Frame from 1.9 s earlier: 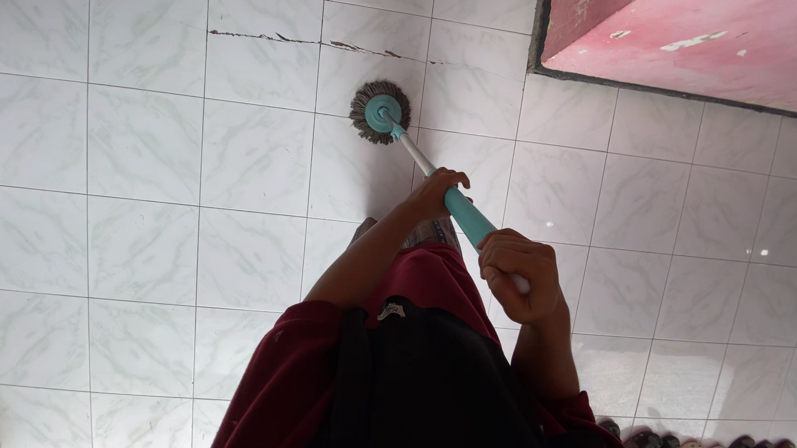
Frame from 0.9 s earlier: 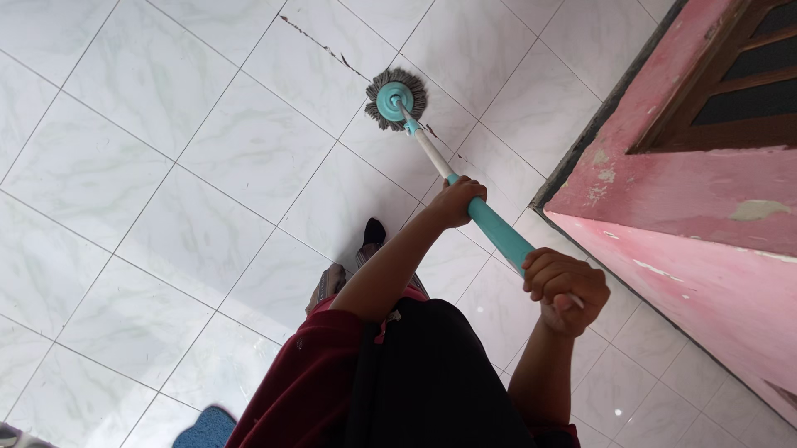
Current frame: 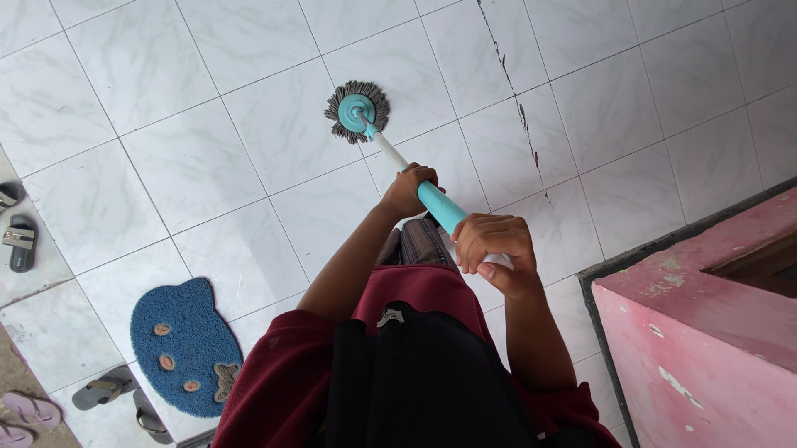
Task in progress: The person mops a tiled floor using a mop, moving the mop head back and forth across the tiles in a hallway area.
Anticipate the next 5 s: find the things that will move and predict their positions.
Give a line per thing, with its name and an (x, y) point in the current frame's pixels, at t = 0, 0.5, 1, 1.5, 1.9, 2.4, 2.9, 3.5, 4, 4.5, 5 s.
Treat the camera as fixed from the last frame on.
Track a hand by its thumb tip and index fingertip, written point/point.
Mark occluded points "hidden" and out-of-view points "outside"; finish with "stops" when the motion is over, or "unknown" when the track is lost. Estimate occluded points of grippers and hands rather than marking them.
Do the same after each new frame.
teal spin mop with round gray head: (402, 165) (383, 144) (355, 19) outside outside outside outside outside outside (276, 3) outside
left hand: (444, 196)/(431, 192) (424, 189)/(422, 176) (409, 75)/(400, 70) (381, 14)/outside outside (321, 31)/(312, 21) (372, 56)/(365, 51) (322, 43)/(318, 32) (375, 54)/(361, 49) (356, 62)/(359, 47) (289, 36)/(298, 12)
right hand: (480, 271)/(477, 272) (450, 274)/(438, 255) (417, 60)/(423, 75) outside outside (261, 11)/(273, 15) outside/(355, 11) (282, 30)/(290, 34) (368, 13)/(375, 25) outside outside

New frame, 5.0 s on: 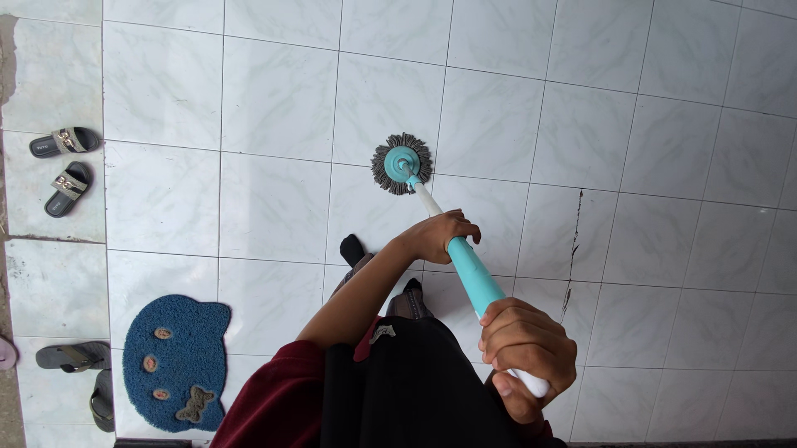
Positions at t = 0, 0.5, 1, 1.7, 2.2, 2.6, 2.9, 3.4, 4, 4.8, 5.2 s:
teal spin mop with round gray head: (436, 212) (419, 191) (343, 204) (343, 204) (406, 106) (408, 51) (375, 14) outside outside outside outside
left hand: (456, 254)/(474, 242) (447, 235)/(443, 228) (387, 220)/(390, 215) (410, 230)/(404, 216) (436, 156)/(431, 147) (443, 106)/(449, 100) (422, 84)/(428, 69) (373, 8)/outside outside outside outside
right hand: (496, 377)/(501, 363) (442, 350)/(449, 339) (469, 289)/(462, 285) (416, 332)/(414, 330) (399, 230)/(409, 229) (501, 101)/(505, 116) (462, 28)/(467, 57) outside outside outside outside

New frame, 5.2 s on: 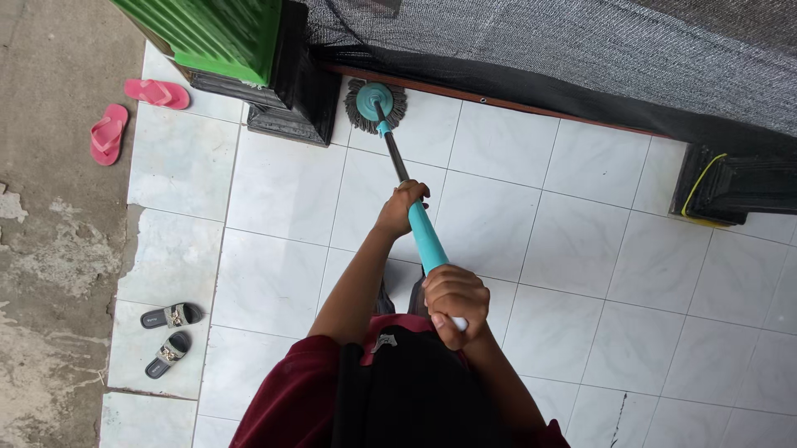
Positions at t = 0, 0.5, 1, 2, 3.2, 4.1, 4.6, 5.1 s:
teal spin mop with round gray head: (405, 178) (374, 191) (396, 309) (294, 305) (253, 307) outside (267, 440) outside
left hand: (424, 205)/(426, 196) (395, 214)/(396, 202) (429, 292)/(425, 286) (351, 298)/(345, 290) (292, 302)/(300, 291) (381, 428)/(372, 419) (323, 403)/(323, 399) outside
right hand: (436, 313)/(440, 313) (380, 328)/(387, 326) (485, 447)/(490, 445) outside outside outside outside outside

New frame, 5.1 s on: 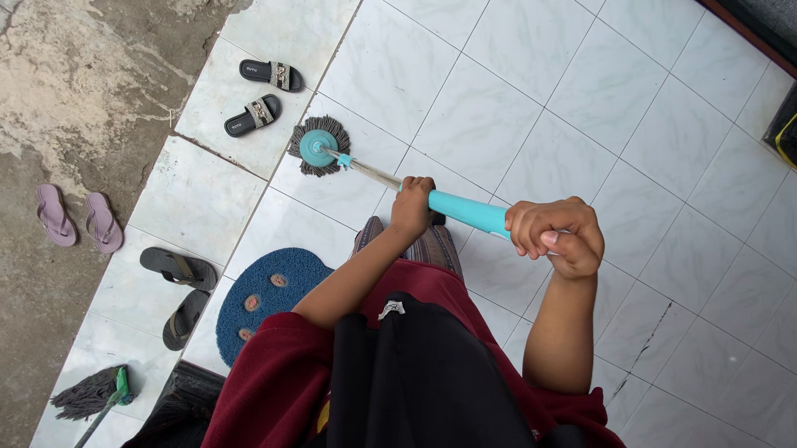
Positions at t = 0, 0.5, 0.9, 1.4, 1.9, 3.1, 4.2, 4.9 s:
teal spin mop with round gray head: (397, 185) (431, 177) (467, 106) outside (462, 18) (460, 239) (454, 268) (357, 232)
left hand: (433, 203)/(432, 193) (475, 202)/(462, 196) (510, 154)/(508, 139) (522, 55)/(525, 42) (505, 71)/(492, 66) (512, 241)/(498, 237) (486, 264)/(486, 254) (388, 239)/(384, 230)
right hand: (549, 243)/(548, 253) (499, 294)/(503, 302) (590, 181)/(588, 193) (599, 21)/(599, 41) (580, 67)/(578, 78) (606, 370)/(610, 373) (662, 341)/(645, 345) (392, 374)/(398, 373)

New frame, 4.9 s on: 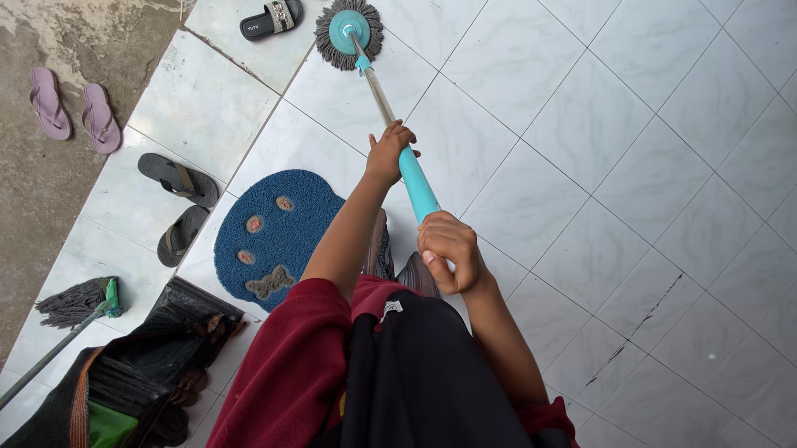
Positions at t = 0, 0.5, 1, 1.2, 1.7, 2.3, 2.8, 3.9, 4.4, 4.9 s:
teal spin mop with round gray head: (391, 123) (460, 242) (520, 311) (524, 296) (512, 178) (571, 229) (651, 174) (704, 60) (692, 33) (639, 239)
left hand: (414, 155)/(411, 145) (467, 267)/(471, 260) (508, 325)/(516, 324) (504, 312)/(512, 310) (470, 198)/(487, 196) (533, 284)/(526, 267) (593, 233)/(595, 223) (640, 137)/(631, 127) (626, 109)/(624, 91) (576, 287)/(584, 279)
right hand: (428, 257)/(433, 259) (545, 413)/(543, 422) outside outside (473, 300)/(481, 304) (588, 354)/(589, 371) (729, 338)/(703, 316) (776, 148)/(757, 172) (712, 102)/(721, 107) (708, 370)/(708, 372)

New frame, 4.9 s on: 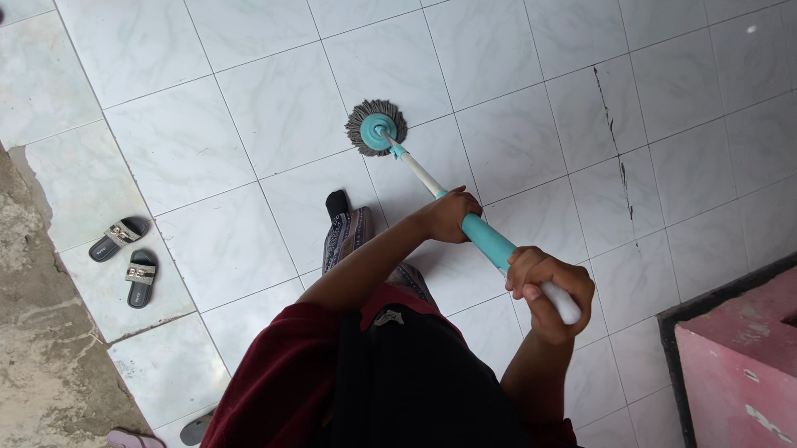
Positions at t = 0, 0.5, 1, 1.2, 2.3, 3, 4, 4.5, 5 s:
teal spin mop with round gray head: (440, 193) (502, 274) (346, 313) (298, 332) (531, 341) (419, 409) (345, 426) outside (347, 441)
left hand: (471, 239)/(469, 227) (520, 306)/(522, 298) (395, 312)/(393, 301) (354, 318)/(343, 318) (547, 353)/(532, 340) (454, 389)/(456, 377) (394, 376)/(382, 375) (381, 388)/(370, 390) (398, 371)/(386, 375)
right hand: (530, 291)/(532, 292) (570, 390)/(579, 393) (461, 390)/(462, 382) (391, 405)/(396, 403) outside outside outside outside outside

